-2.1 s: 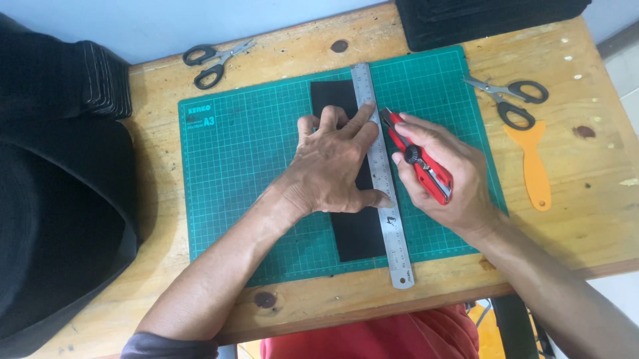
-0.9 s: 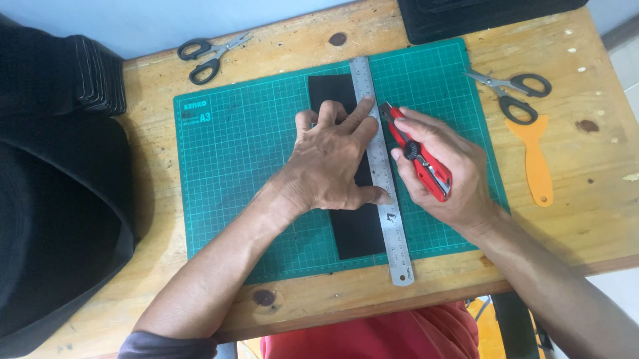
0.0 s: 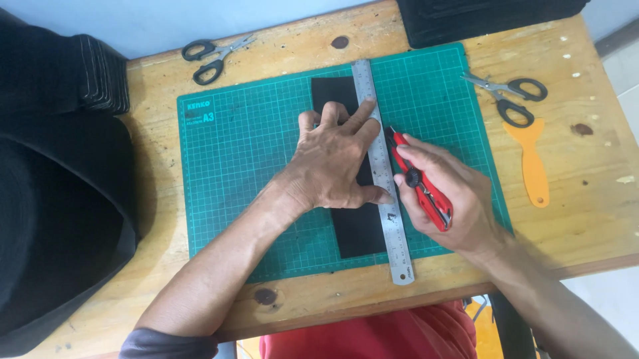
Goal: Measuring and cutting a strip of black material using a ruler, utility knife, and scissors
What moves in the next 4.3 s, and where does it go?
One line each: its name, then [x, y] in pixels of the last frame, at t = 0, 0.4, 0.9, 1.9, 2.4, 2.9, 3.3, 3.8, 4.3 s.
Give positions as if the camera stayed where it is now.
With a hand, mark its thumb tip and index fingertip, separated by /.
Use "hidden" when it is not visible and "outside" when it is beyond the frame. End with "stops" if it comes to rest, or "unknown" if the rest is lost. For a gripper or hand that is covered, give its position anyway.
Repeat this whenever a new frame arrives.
black rectangular strip: [362, 176] [362, 176] [362, 176] [351, 172] [333, 131] [321, 126] [325, 127] [323, 90] [277, 38]
steel ruler: [382, 173] [382, 172] [382, 172] [382, 177] [421, 154] stops
red utility knife: [419, 182] [413, 151] [418, 198] [459, 171] stops
left hand: [386, 204]/[373, 134] [387, 204]/[373, 135] [389, 204]/[371, 134] [359, 134]/[308, 64] [337, 94]/[331, 70] [343, 95]/[323, 71] [344, 101]/[333, 84] [318, 77]/[310, 64] [269, 46]/[261, 44]
right hand: [398, 177]/[401, 150] [394, 147]/[398, 119] [395, 193]/[397, 162] [391, 198]/[383, 172] [411, 115]/[400, 108] [366, 105]/[361, 90] [378, 83]/[369, 86] [467, 41]/[455, 36] [408, 81]/[395, 78]

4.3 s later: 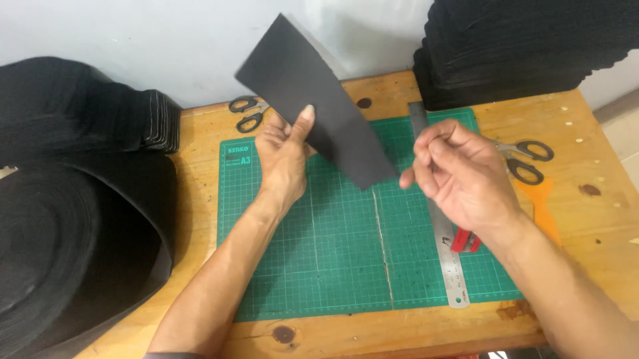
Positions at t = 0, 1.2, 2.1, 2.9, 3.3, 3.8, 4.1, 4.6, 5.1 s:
black rectangular strip: [318, 104] [297, 90] [305, 98] [315, 114] [358, 137] [327, 124] [315, 119] [320, 126] [323, 130]
black-handled scissors: [517, 155] [513, 154] [554, 108] [401, 180] [415, 151] [412, 161] [394, 178] [387, 179] [388, 181]
left hand: [311, 110]/[303, 108] [317, 120]/[285, 82] [310, 124]/[292, 84] [340, 134]/[315, 83] [376, 145]/[315, 119] [362, 140]/[351, 121] [357, 137]/[342, 117] [360, 141]/[346, 123] [365, 146]/[350, 125]
right hand: [430, 148]/[419, 145] [519, 173]/[531, 153] [573, 138]/[512, 131] [393, 203]/[392, 207] [392, 176]/[418, 149] [406, 177]/[393, 178] [389, 199]/[383, 205] [378, 202]/[385, 215] [377, 204]/[388, 222]

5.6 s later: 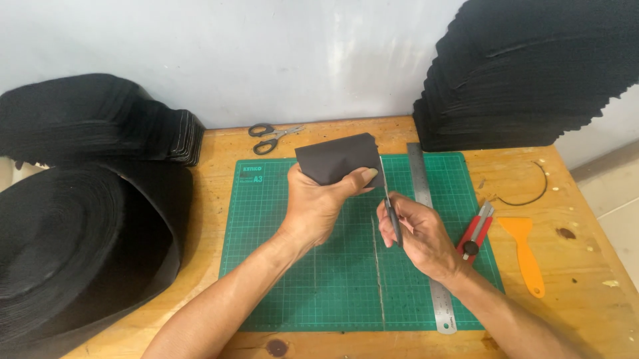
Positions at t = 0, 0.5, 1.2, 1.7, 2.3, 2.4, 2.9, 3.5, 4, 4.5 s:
black rectangular strip: [338, 158] [337, 156] [346, 151] [349, 157] [349, 158] [349, 157] [333, 140] [344, 154] stops
black-handled scissors: [389, 201] [388, 201] [395, 199] [405, 193] [432, 187] [430, 179] [402, 205] stops
left hand: [370, 175]/[361, 157] [368, 176]/[358, 159] [376, 181]/[367, 161] [379, 183]/[368, 162] [360, 161]/[350, 149] [362, 156]/[352, 146] [348, 150]/[337, 142] [352, 151]/[342, 141] [350, 149]/[340, 138] [354, 154]/[344, 143]
right hand: [378, 224]/[385, 241] [377, 219]/[383, 239] [386, 218]/[386, 228] [395, 210]/[389, 219] [412, 216]/[414, 193] [424, 193]/[409, 197] [392, 219]/[389, 231] [388, 222]/[391, 237] [391, 224]/[389, 231] [391, 227]/[395, 238]

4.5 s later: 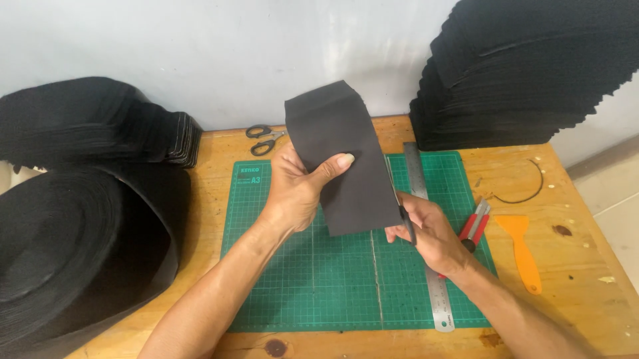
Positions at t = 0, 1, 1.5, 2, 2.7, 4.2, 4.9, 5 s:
black rectangular strip: [342, 156] [345, 158] [353, 164] [357, 170] [337, 162] [335, 165] [344, 175] [347, 177]
black-handled scissors: [400, 203] [401, 200] [401, 196] [403, 195] [420, 182] [395, 204] stops
left hand: [349, 153]/[340, 142] [353, 159]/[342, 149] [360, 166]/[349, 154] [368, 171]/[356, 159] [347, 151]/[334, 139] [349, 153]/[342, 143] [356, 160]/[349, 150] [358, 163]/[351, 152]
right hand: [388, 225]/[391, 236] [394, 218]/[397, 228] [387, 212]/[403, 230] [386, 203]/[391, 220] [419, 197]/[405, 209] [382, 215]/[384, 224] stops

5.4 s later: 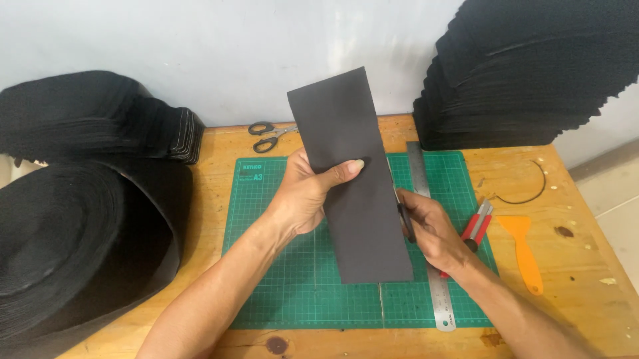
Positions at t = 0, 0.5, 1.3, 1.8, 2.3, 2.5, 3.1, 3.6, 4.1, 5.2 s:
black rectangular strip: [352, 177] [359, 184] [352, 187] [353, 194] [359, 197] [361, 201] [366, 210] [366, 213] [367, 216] [368, 219]
left hand: [365, 163]/[358, 151] [371, 169]/[364, 158] [363, 154]/[353, 146] [362, 158]/[353, 149] [368, 164]/[358, 154] [369, 165]/[360, 154] [376, 173]/[369, 162] [370, 166]/[363, 154] [370, 164]/[357, 157] [370, 166]/[358, 159]
right hand: [390, 215]/[393, 226] [391, 200]/[390, 219] [387, 214]/[377, 216] [377, 209]/[375, 219] [389, 212]/[392, 228] [385, 209]/[379, 223] [384, 206]/[380, 219] [391, 209]/[395, 222] [387, 214]/[391, 231] [384, 209]/[382, 225]

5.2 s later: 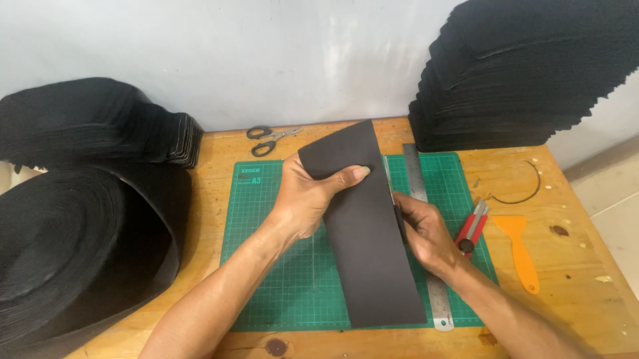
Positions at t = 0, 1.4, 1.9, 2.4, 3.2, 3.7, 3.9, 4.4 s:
black rectangular strip: [364, 221] [367, 234] [362, 220] [362, 219] [363, 221] [363, 223] stops
left hand: [366, 168]/[354, 162] [377, 182]/[365, 168] [366, 165]/[352, 156] [366, 168]/[352, 160] [365, 167]/[353, 160] [367, 169]/[354, 163] [371, 173]/[357, 165] [371, 173]/[359, 165]

